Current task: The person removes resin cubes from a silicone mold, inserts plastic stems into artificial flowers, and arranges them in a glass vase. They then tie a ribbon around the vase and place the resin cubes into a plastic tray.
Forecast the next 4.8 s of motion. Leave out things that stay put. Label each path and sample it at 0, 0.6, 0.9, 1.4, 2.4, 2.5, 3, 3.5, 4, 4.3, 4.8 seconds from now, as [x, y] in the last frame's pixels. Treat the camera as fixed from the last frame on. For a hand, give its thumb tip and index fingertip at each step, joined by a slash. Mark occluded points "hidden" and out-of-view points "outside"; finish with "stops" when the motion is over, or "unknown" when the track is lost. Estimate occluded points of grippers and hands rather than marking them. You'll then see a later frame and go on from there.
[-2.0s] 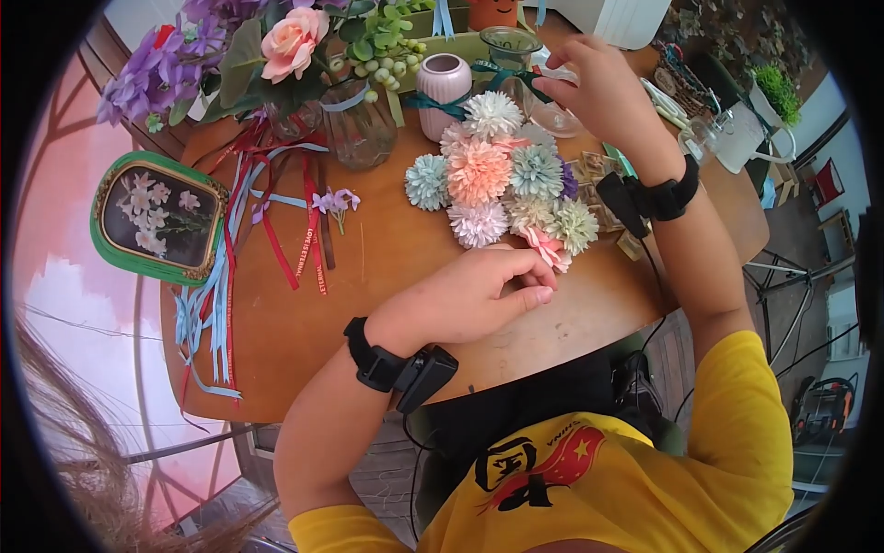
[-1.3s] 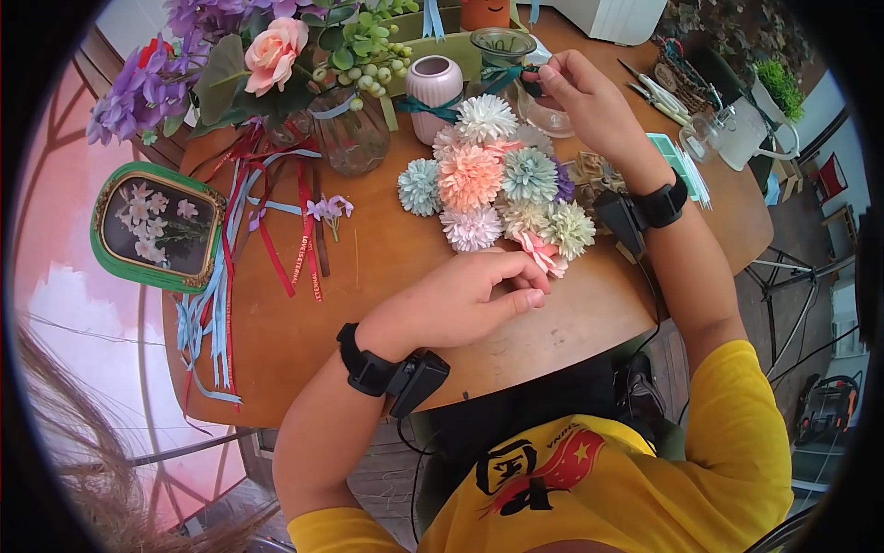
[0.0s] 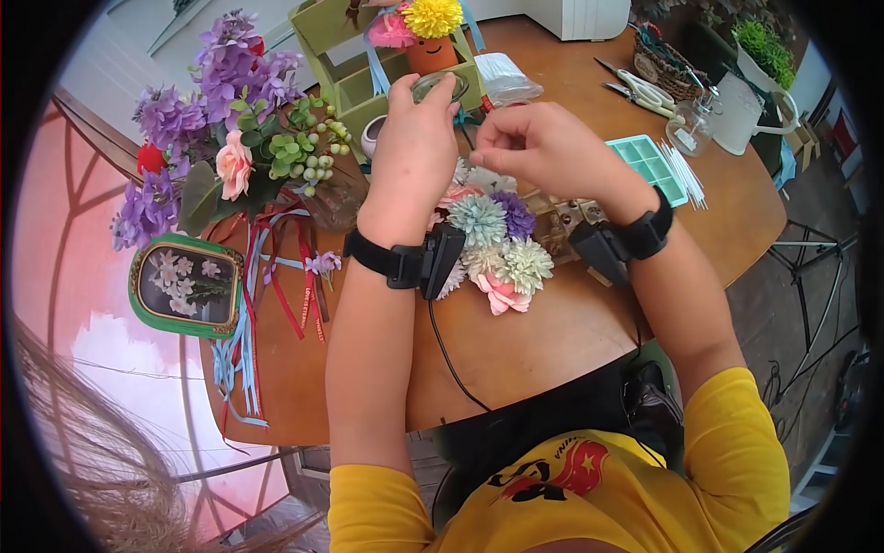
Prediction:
red ribbon with gold lettering: hidden [514, 126] [503, 119] [504, 122] [504, 116] [508, 111] [519, 94] [535, 115] [501, 106] [489, 80] [491, 76]
dark green satin ribbon: [467, 127] [486, 98] [493, 157] stops
left hand: [452, 105]/[447, 79] [453, 111]/[442, 79] [452, 122]/[440, 78] [454, 132]/[441, 78] [455, 131]/[441, 79] [454, 131]/[440, 79] [456, 113]/[449, 70] [492, 116]/[500, 80] [471, 103]/[469, 92] [439, 69]/[445, 62] [434, 72]/[434, 60]
right hand: [482, 165]/[490, 162] [574, 52]/[561, 84] [525, 124]/[539, 121] [535, 135]/[526, 127] [524, 98]/[525, 107] [527, 94]/[516, 107] [534, 78]/[506, 87] [566, 55]/[536, 68] [570, 39]/[549, 57] [566, 47]/[549, 70] [523, 87]/[496, 57]

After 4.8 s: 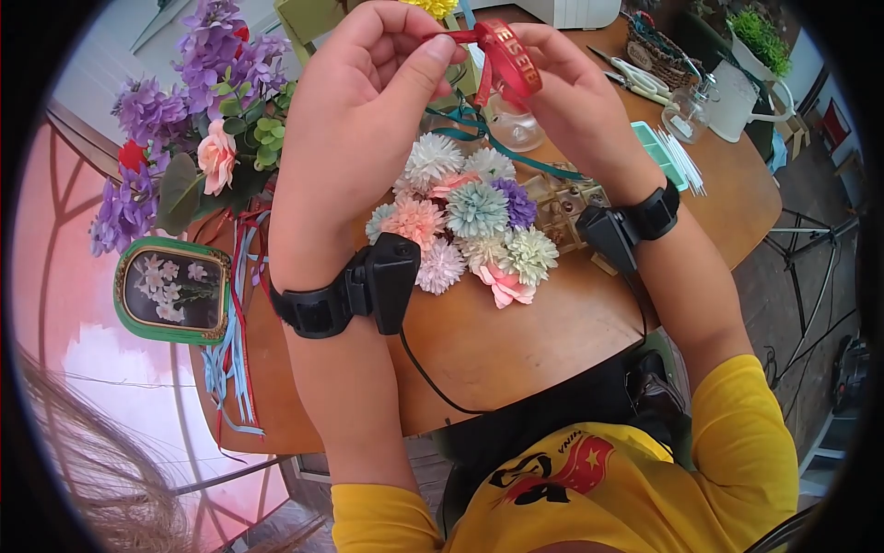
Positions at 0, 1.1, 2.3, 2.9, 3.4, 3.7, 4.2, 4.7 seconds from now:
red ribbon with gold lettering: [497, 53] [482, 77] [438, 69] [439, 84] [455, 116] [443, 91] [419, 99] [443, 156]
dark green satin ribbon: [490, 138] [490, 138] [490, 138] [490, 138] [490, 138] [490, 138] [457, 125] [461, 121]
left hand: [437, 46]/[436, 35] [446, 74]/[443, 61] [400, 67]/[403, 26] [408, 80]/[414, 33] [446, 111]/[467, 64] [330, 29]/outside [409, 80]/[398, 73] [425, 117]/[430, 106]
right hand: [528, 67]/[498, 37] [507, 87]/[494, 72] [504, 79]/[500, 74] [498, 87]/[482, 57] [484, 127]/[469, 91] [490, 119]/[468, 108] [484, 133]/[463, 111] [491, 123]/[470, 106]

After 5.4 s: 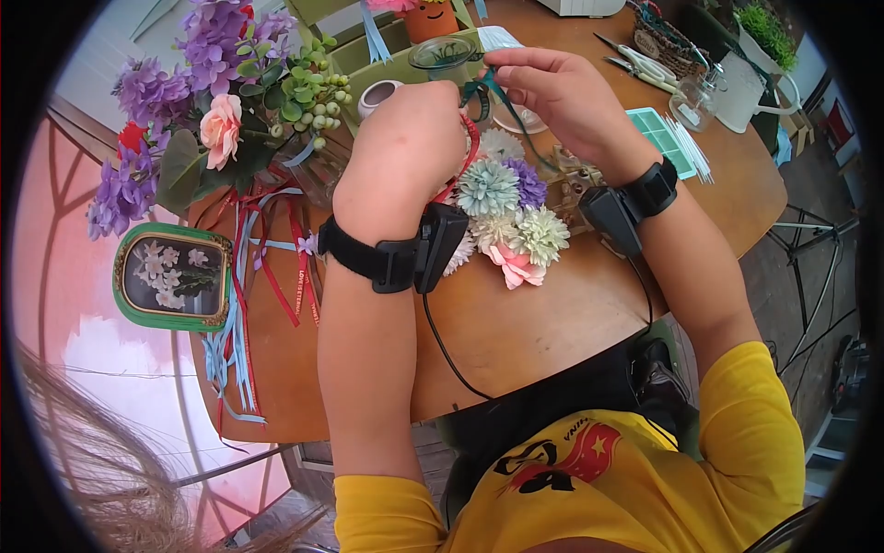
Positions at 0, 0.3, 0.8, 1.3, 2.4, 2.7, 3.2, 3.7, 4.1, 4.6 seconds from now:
red ribbon with gold lettering: [472, 141] [468, 142] [467, 141] [435, 121] [223, 160] [197, 216] [278, 326] stops
dark green satin ribbon: [486, 87] [484, 70] [508, 43] [656, 0] [349, 276] [294, 218] [263, 310] stops
left hand: [442, 119]/[445, 111] [433, 124]/[431, 121] [427, 125]/[425, 124] [361, 74]/[348, 72] [128, 351]/[131, 320] [180, 358]/[188, 343] [169, 355]/[122, 339] [336, 233]/[334, 203] [373, 157]/[366, 128] [377, 167]/[370, 135]
right hand: [503, 72]/[486, 63] [520, 49]/[500, 36] [563, 21]/[554, 1] unknown

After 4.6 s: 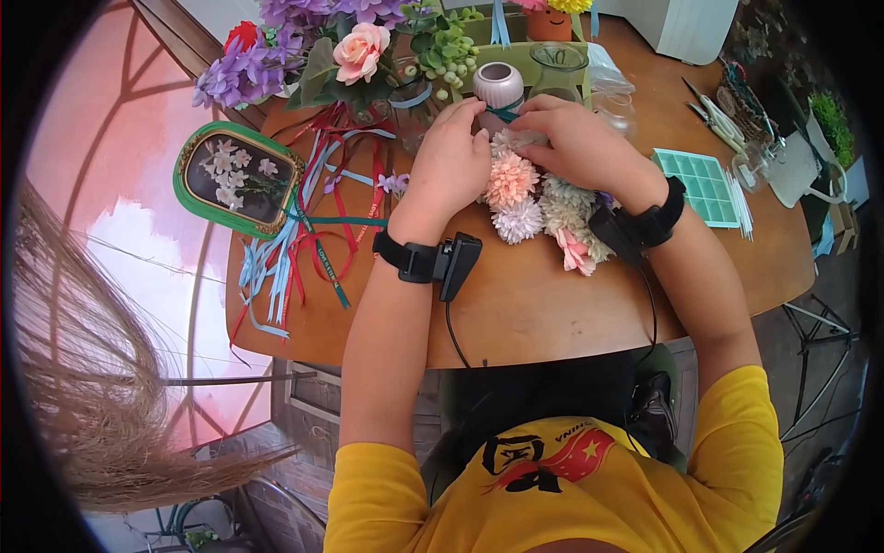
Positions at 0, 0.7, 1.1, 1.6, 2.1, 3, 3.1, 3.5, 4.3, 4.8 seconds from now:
dark green satin ribbon: [503, 112] [506, 115] [508, 115] [510, 113] [509, 115] [519, 104] [522, 99] [512, 116] [514, 111] [510, 107]
left hand: [478, 133]/[478, 104] [496, 147]/[491, 84] [497, 149]/[491, 85] [498, 153]/[493, 89] [502, 153]/[492, 87] [498, 154]/[487, 92] [497, 152]/[482, 94] [495, 146]/[483, 114] [499, 148]/[501, 118] [487, 137]/[493, 116]
right hand: [529, 147]/[520, 128] [522, 147]/[520, 134] [527, 144]/[524, 130] [520, 144]/[513, 130] [520, 149]/[514, 149] [553, 108]/[545, 99] [560, 91]/[554, 90] [554, 122]/[565, 127] [540, 121]/[541, 118] [537, 136]/[539, 123]

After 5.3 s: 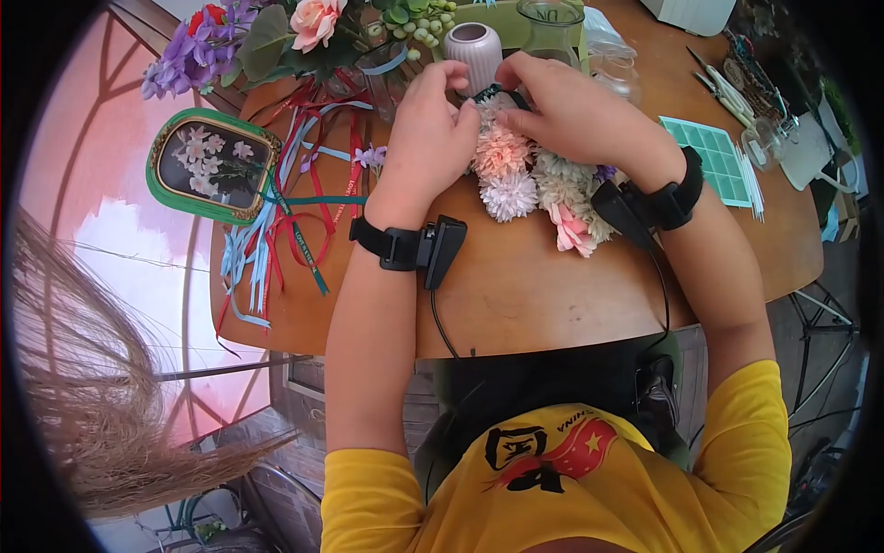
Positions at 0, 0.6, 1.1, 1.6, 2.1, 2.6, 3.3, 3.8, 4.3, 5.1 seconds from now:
dark green satin ribbon: [490, 93] [492, 99] [499, 105] [488, 95] [485, 91] [239, 158] [284, 201] [259, 254] stops
bouquet of purple flowers, pink rose and green berries: [307, 30] [307, 30] [307, 30] [307, 30] [307, 30] [307, 30] [307, 30] [307, 30] [315, 0] outside
left hand: [471, 105]/[467, 75] [476, 125]/[470, 114] [490, 135]/[472, 111] [468, 113]/[457, 93] [458, 86]/[476, 63] [196, 165]/[206, 123] [230, 186]/[219, 161] [386, 69]/[360, 43] [394, 44]/[372, 14] outside
right hand: [509, 114]/[505, 78] [509, 125]/[515, 108] [510, 127]/[504, 96] [514, 129]/[503, 92] [508, 116]/[502, 98] [541, 84]/[528, 57] [558, 85]/[546, 54] [534, 123]/[519, 84] [410, 63]/[418, 27] [421, 10]/outside

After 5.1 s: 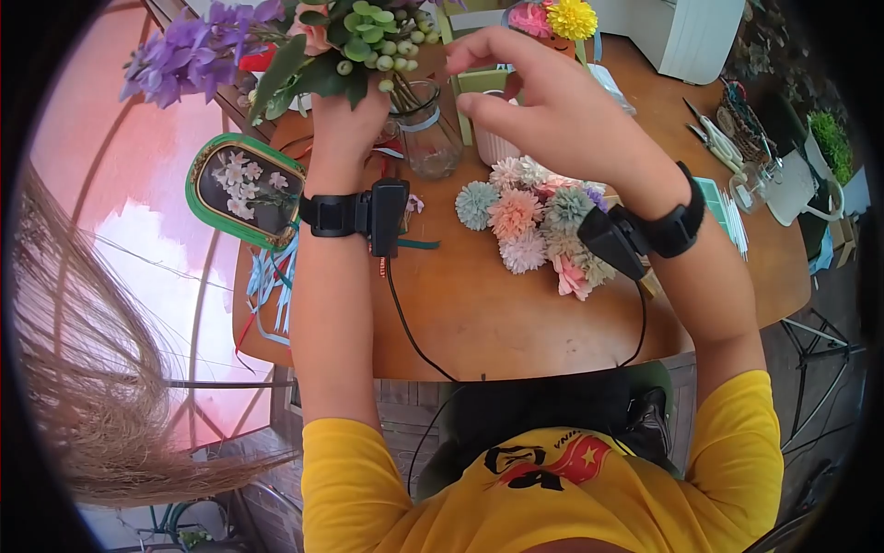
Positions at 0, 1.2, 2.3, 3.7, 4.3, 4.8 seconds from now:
bouquet of purple flowers, pink rose and green berries: [320, 48] [426, 137] [380, 229] [390, 220] stops
bunch of pastel artificial flower heads: [539, 221] [539, 221] [539, 221] [539, 221] [561, 222] [550, 219]
left hand: [380, 54]/[378, 21] [575, 203]/[556, 143] [428, 291]/[439, 292] [550, 182]/[532, 199] [566, 277]/[573, 203] [547, 250]/[556, 198]
right hand: [471, 103]/[461, 65] [567, 228]/[569, 189] [476, 269]/[471, 250] [613, 159]/[609, 144] [587, 250]/[580, 181] [565, 267]/[565, 190]

